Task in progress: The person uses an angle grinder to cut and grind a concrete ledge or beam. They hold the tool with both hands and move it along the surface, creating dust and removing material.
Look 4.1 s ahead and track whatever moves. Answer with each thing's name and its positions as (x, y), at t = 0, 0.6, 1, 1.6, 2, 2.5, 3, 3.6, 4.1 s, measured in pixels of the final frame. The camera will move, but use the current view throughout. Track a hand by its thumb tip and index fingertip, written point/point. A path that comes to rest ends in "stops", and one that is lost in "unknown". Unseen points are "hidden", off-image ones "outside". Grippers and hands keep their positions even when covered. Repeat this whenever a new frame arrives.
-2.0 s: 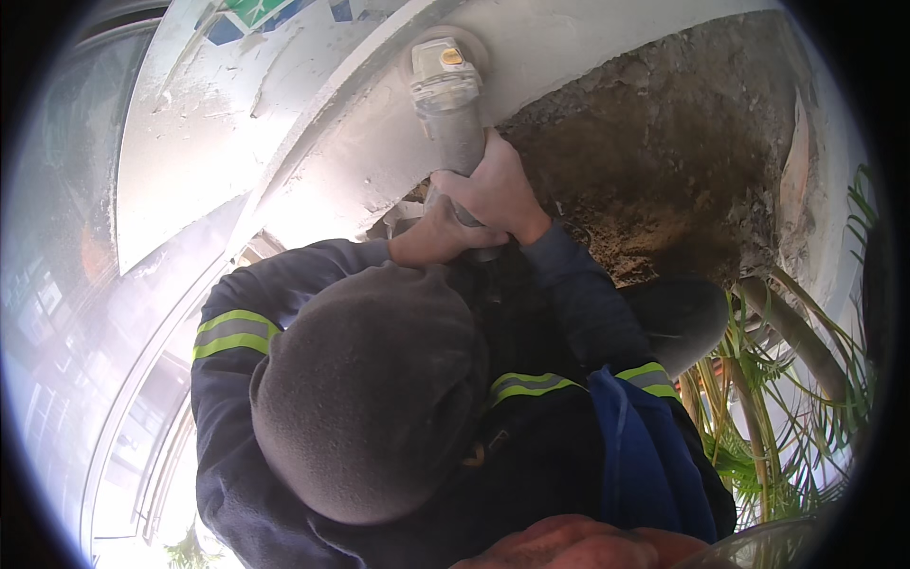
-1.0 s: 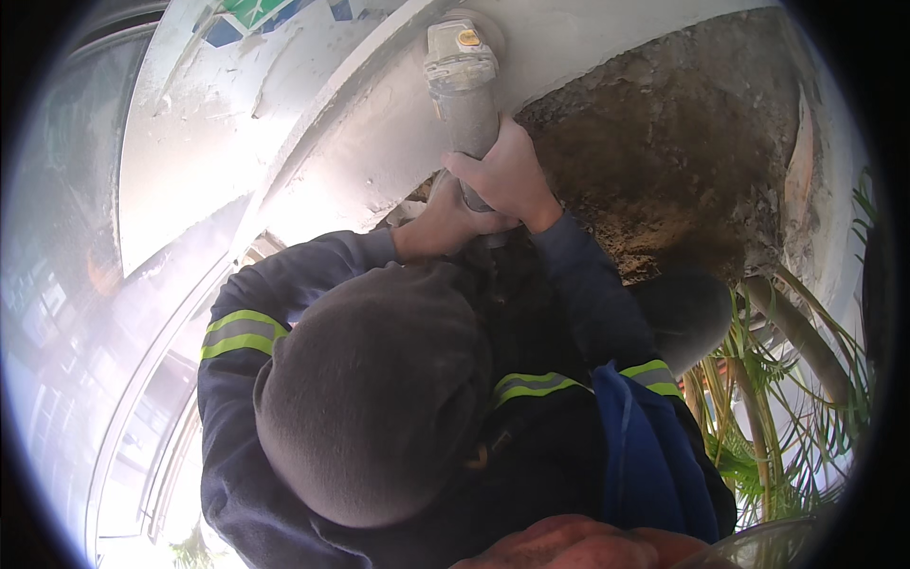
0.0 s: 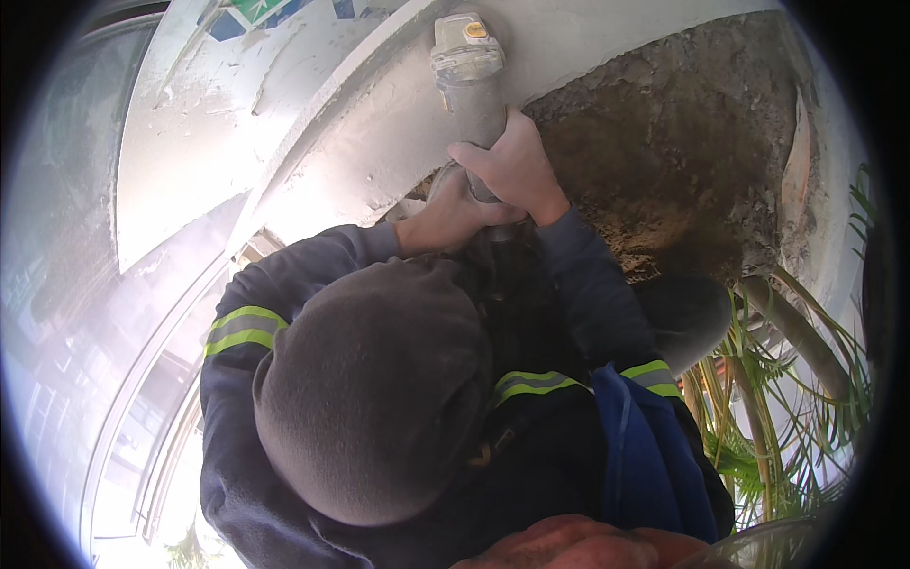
grey corded angle grinder: (473, 100) (463, 108) (448, 124) (465, 111) (484, 82) (452, 124) (445, 131) (459, 116) (484, 84)
left hand: (522, 216)/(521, 185) (511, 220)/(506, 179) (500, 236)/(495, 190) (512, 222)/(507, 184) (526, 196)/(521, 171) (501, 235)/(494, 192) (501, 243)/(492, 190) (513, 224)/(506, 188) (532, 198)/(526, 168)
right hand: (456, 148)/(479, 122) (448, 156)/(473, 129) (435, 178)/(463, 148) (450, 158)/(472, 130) (463, 128)/(483, 108) (436, 174)/(460, 144) (432, 183)/(461, 154) (447, 165)/(467, 136) (464, 129)/(485, 108)

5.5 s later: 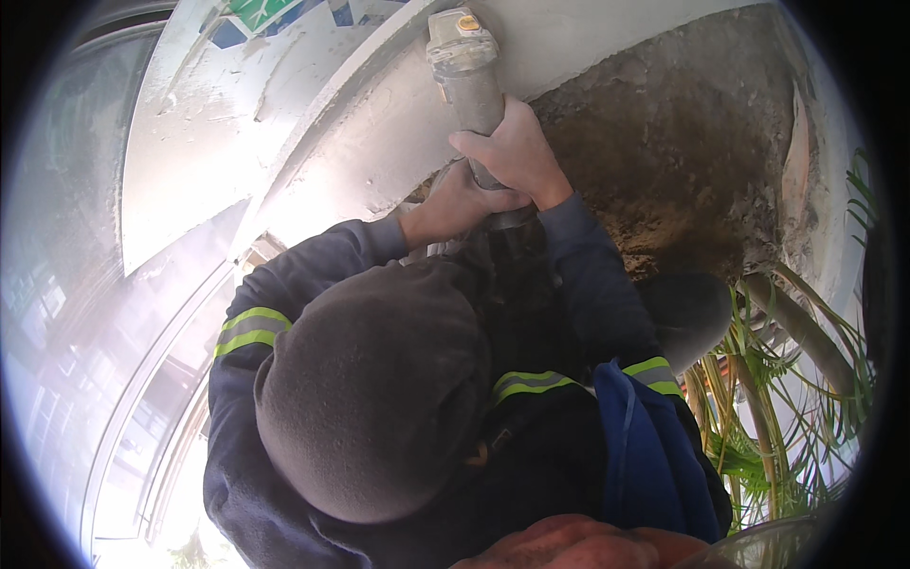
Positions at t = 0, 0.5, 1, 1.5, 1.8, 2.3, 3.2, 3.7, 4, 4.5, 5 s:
grey corded angle grinder: (473, 91) (448, 125) (452, 119) (469, 96) (448, 124) (447, 127) (450, 122) (457, 108) (452, 116) (452, 107) (449, 114)
left hand: (524, 202)/(516, 171) (507, 232)/(497, 187) (512, 221)/(503, 186) (521, 206)/(516, 179) (509, 226)/(497, 185) (507, 229)/(499, 191) (512, 221)/(502, 187) (520, 209)/(511, 177) (512, 218)/(503, 184) (515, 211)/(505, 173) (509, 219)/(498, 178)
right hand: (455, 139)/(480, 115) (436, 178)/(459, 146) (442, 167)/(466, 138) (454, 146)/(476, 120) (441, 175)/(458, 144) (439, 177)/(461, 144) (441, 169)/(463, 141) (451, 153)/(472, 126) (444, 163)/(464, 135) (443, 156)/(465, 128) (439, 162)/(462, 136)

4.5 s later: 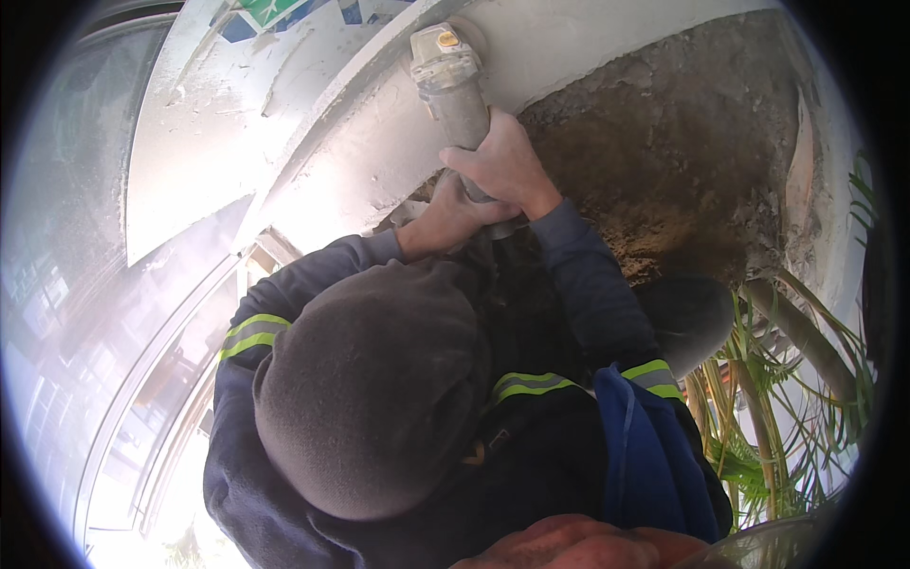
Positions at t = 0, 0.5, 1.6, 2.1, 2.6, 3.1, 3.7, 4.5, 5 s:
grey corded angle grinder: (458, 105) (454, 112) (446, 120) (443, 125) (443, 127) (458, 110) (674, 120) (695, 167) (679, 153)
left hand: (518, 210)/(509, 172) (513, 217)/(502, 176) (504, 227)/(498, 185) (501, 237)/(489, 183) (502, 235)/(493, 183) (514, 217)/(509, 181) (639, 243)/(628, 191) (417, 141)/(392, 130) (329, 269)/(310, 276)
right hand: (447, 153)/(470, 126) (444, 159)/(468, 134) (437, 169)/(464, 143) (437, 176)/(463, 149) (437, 176)/(463, 150) (446, 156)/(466, 131) (642, 124)/(653, 118) (706, 138)/(699, 128) (686, 128)/(667, 118)

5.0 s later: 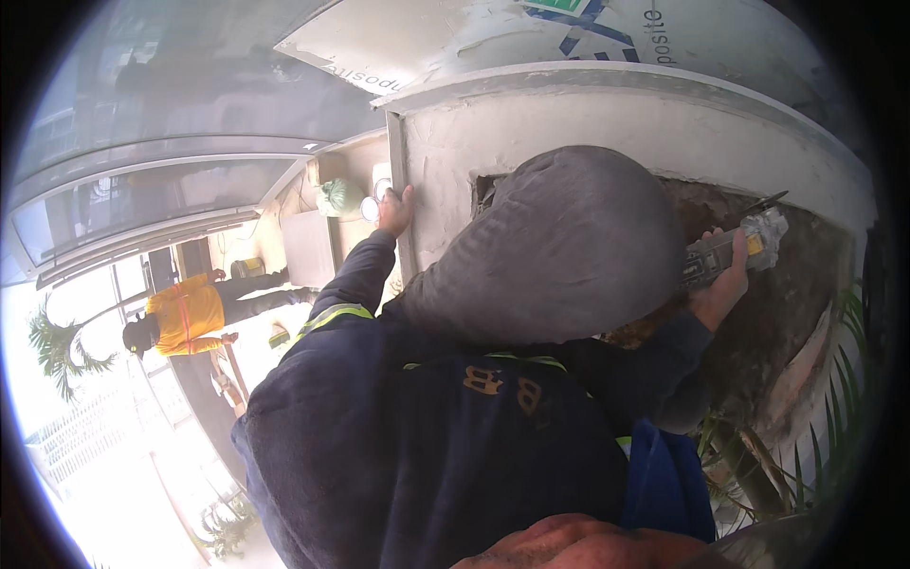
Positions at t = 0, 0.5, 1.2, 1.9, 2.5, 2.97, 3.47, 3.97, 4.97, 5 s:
grey corded angle grinder: (725, 253) (726, 255) (764, 266) (740, 323) (645, 354) (310, 497) (222, 471) (227, 527) (382, 345) (381, 344)
left hand: (411, 189)/(389, 185) (434, 105)/(430, 79) (454, 124)/(453, 106) (446, 124)/(448, 107) (459, 123)/(458, 109) (466, 117)/(468, 105) (470, 116)/(467, 107) (470, 109)/(470, 94) (456, 101)/(446, 85) (457, 102)/(447, 86)
right hand: (738, 233)/(728, 229) (743, 236)/(732, 233) (781, 231)/(762, 235) (765, 279)/(744, 285) (719, 320)/(696, 303) (294, 555)/(370, 555) (174, 533)/(222, 537) outside (374, 333)/(380, 333) (374, 335)/(381, 335)

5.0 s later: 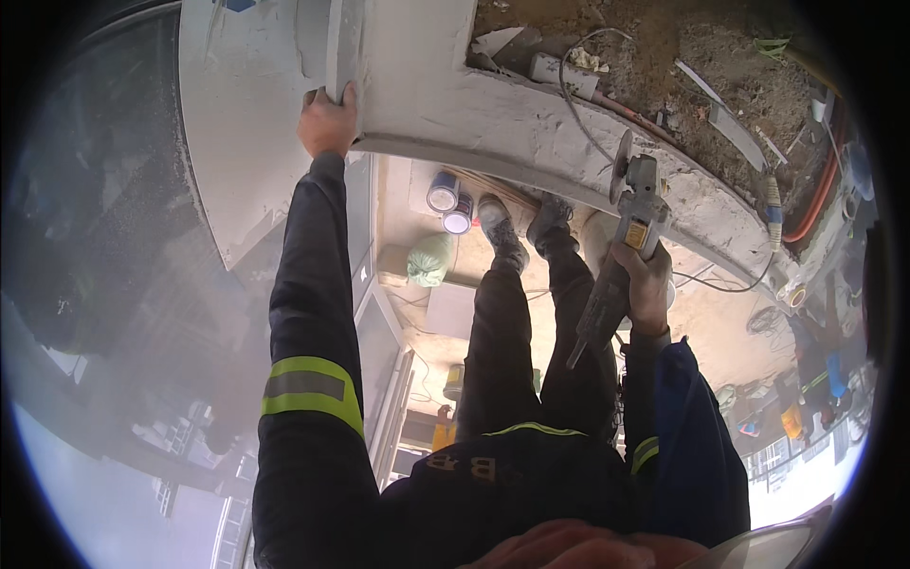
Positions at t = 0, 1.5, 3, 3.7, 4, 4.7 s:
grey corded angle grinder: (627, 249) (499, 176) (581, 179) (510, 194) (515, 212) (561, 245)
left hand: (353, 87)/(331, 98) (361, 90)/(345, 92) (358, 96)/(341, 98) (366, 91)/(353, 95) (371, 89)/(359, 94) (356, 80)/(341, 81)
right hand: (615, 252)/(615, 247) (482, 186)/(489, 180) (564, 179)/(569, 169) (489, 191)/(501, 183) (493, 212)/(511, 196) (545, 247)/(552, 228)

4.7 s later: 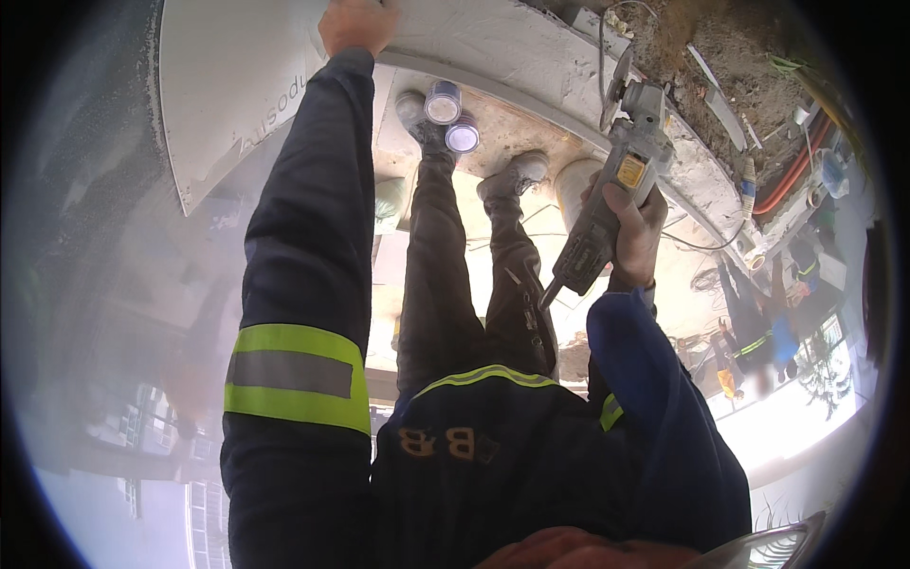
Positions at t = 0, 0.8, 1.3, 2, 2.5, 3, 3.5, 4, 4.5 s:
grey corded angle grinder: (620, 188) (631, 211) (647, 232) (631, 227) (625, 225) (642, 248) (645, 229) (639, 212) (624, 231)
right hand: (610, 187)/(606, 171) (621, 212)/(619, 195) (641, 228)/(639, 217) (628, 222)/(623, 213) (620, 223)/(616, 211) (637, 245)/(633, 237) (640, 229)/(634, 218) (627, 219)/(623, 206) (609, 243)/(604, 232)

